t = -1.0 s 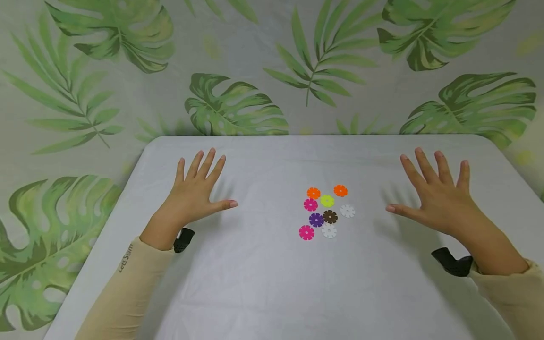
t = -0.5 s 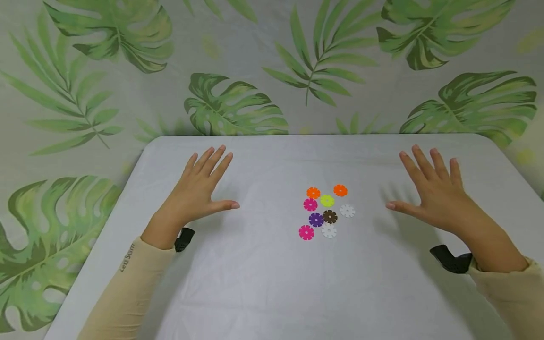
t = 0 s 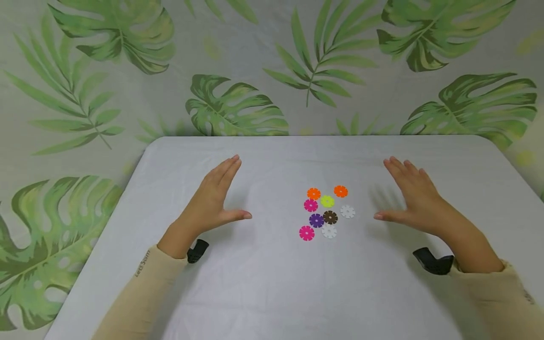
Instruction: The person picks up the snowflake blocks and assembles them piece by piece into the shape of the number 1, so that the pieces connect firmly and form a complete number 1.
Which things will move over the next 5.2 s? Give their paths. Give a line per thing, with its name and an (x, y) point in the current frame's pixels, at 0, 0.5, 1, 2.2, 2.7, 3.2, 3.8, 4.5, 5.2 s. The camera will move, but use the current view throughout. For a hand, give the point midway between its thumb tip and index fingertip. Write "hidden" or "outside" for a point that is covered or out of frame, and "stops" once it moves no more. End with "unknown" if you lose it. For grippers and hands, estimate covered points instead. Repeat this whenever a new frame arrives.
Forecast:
pink snowflake block: (307, 233) (307, 233) (307, 233) (307, 233) (306, 233) (309, 222) (299, 191) (302, 180) (305, 185)
white snowflake block: (348, 212) (348, 212) (348, 212) (348, 212) (348, 212) (352, 202) (343, 182) (323, 173) (317, 181)
left hand: (249, 189) (265, 203) (290, 218) (309, 229) (310, 232) (311, 222) (302, 192) (305, 182) (308, 187)
right hand: (382, 188) (367, 198) (357, 208) (351, 210) (352, 209) (356, 202) (348, 182) (329, 175) (324, 183)

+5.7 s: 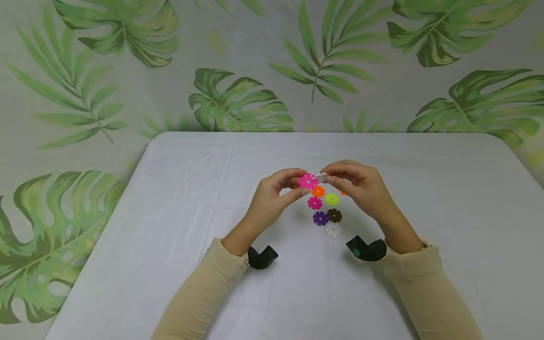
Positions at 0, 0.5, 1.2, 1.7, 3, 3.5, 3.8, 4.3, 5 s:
pink snowflake block: (308, 182) (308, 183) (299, 189) stops
white snowflake block: (321, 178) (321, 179) (313, 185) (310, 182) stops
brown snowflake block: (335, 215) (335, 215) (335, 215) (335, 215) (335, 216) (338, 204) (341, 193) (335, 181) (323, 181)
right hand: (329, 180) (329, 177) (322, 183) (337, 184) (338, 215) (342, 203) (344, 192) (340, 181) (329, 181)

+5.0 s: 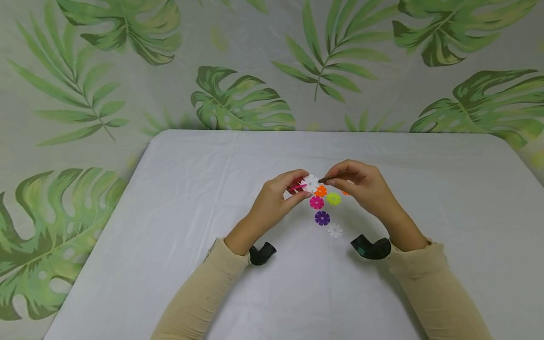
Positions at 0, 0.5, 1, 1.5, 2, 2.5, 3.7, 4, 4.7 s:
pink snowflake block: (298, 188) (298, 187) (296, 188) (294, 187) (292, 195) (289, 192) stops
white snowflake block: (310, 183) (308, 185) (306, 186) (305, 185) (303, 190) (300, 189) stops
brown snowflake block: (326, 180) (321, 181) (317, 183) (319, 181) (316, 186) (312, 185) stops
orange snowflake block: (346, 193) (346, 193) (346, 193) (346, 193) (346, 193) (346, 193) (346, 193) (348, 189) (347, 175)
right hand: (332, 181) (328, 182) (324, 185) (328, 182) (326, 184) (336, 178) (350, 187) (351, 188) (353, 175)

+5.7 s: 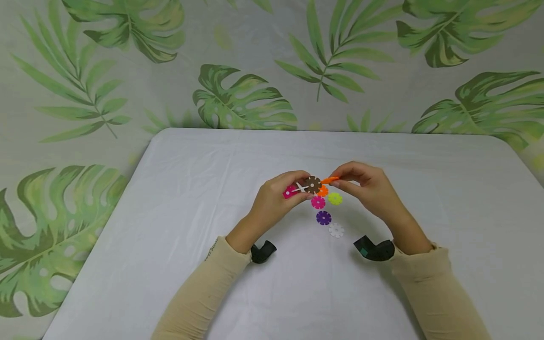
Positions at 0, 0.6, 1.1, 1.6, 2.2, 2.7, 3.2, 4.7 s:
white snowflake block: (300, 188) (301, 191) (300, 190) (297, 193) (292, 195) (287, 191) stops
brown snowflake block: (312, 185) (314, 188) (313, 187) (308, 190) (302, 192) (296, 187) stops
orange snowflake block: (330, 179) (326, 185) (327, 183) (321, 187) (315, 190) (310, 184) stops
neon yellow snowflake block: (336, 198) (336, 198) (336, 198) (336, 198) (336, 198) (336, 198) (336, 198) (339, 180)
right hand: (335, 183) (332, 186) (334, 183) (330, 184) (327, 185) (339, 184) (341, 192) (343, 179)

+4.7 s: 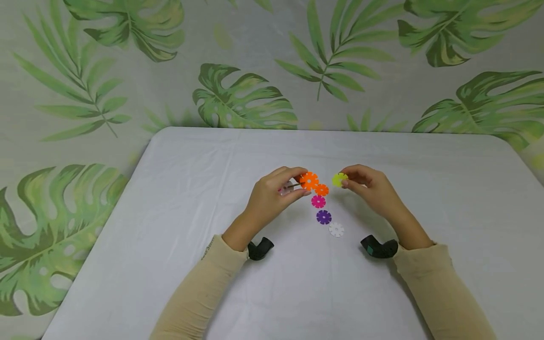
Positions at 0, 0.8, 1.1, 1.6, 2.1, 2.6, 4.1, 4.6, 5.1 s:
orange snowflake block: (309, 180) (309, 182) (309, 183) (310, 186) (310, 187) (310, 187) (307, 186) (302, 191) (299, 190)
neon yellow snowflake block: (340, 179) (329, 175) (325, 178) (324, 182) (324, 183) (323, 181) (321, 183) (315, 186) (313, 185)
right hand: (343, 179) (334, 176) (331, 179) (330, 182) (329, 185) (326, 184) (329, 182) (325, 185) (330, 187)

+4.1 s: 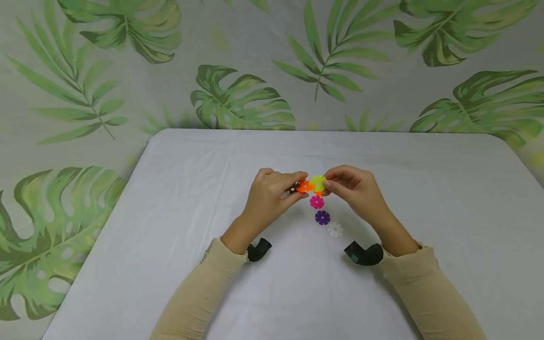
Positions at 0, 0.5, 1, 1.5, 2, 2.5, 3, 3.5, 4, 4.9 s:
brown snowflake block: (292, 188) (288, 194) (286, 193) (284, 191) (282, 189) (281, 188) (281, 190) stops
orange snowflake block: (304, 186) (300, 191) (297, 190) stops
neon yellow snowflake block: (318, 183) (312, 186) (310, 185) (308, 183) (305, 181) (304, 180) (304, 181) (304, 183) stops
white snowflake block: (335, 230) (335, 230) (335, 230) (335, 230) (335, 230) (335, 229) (340, 205) (340, 186) (330, 178) (319, 183)
right hand: (327, 183) (322, 185) (327, 187) (338, 209) (338, 225) (338, 228) (344, 206) (343, 187) (335, 180) (325, 185)

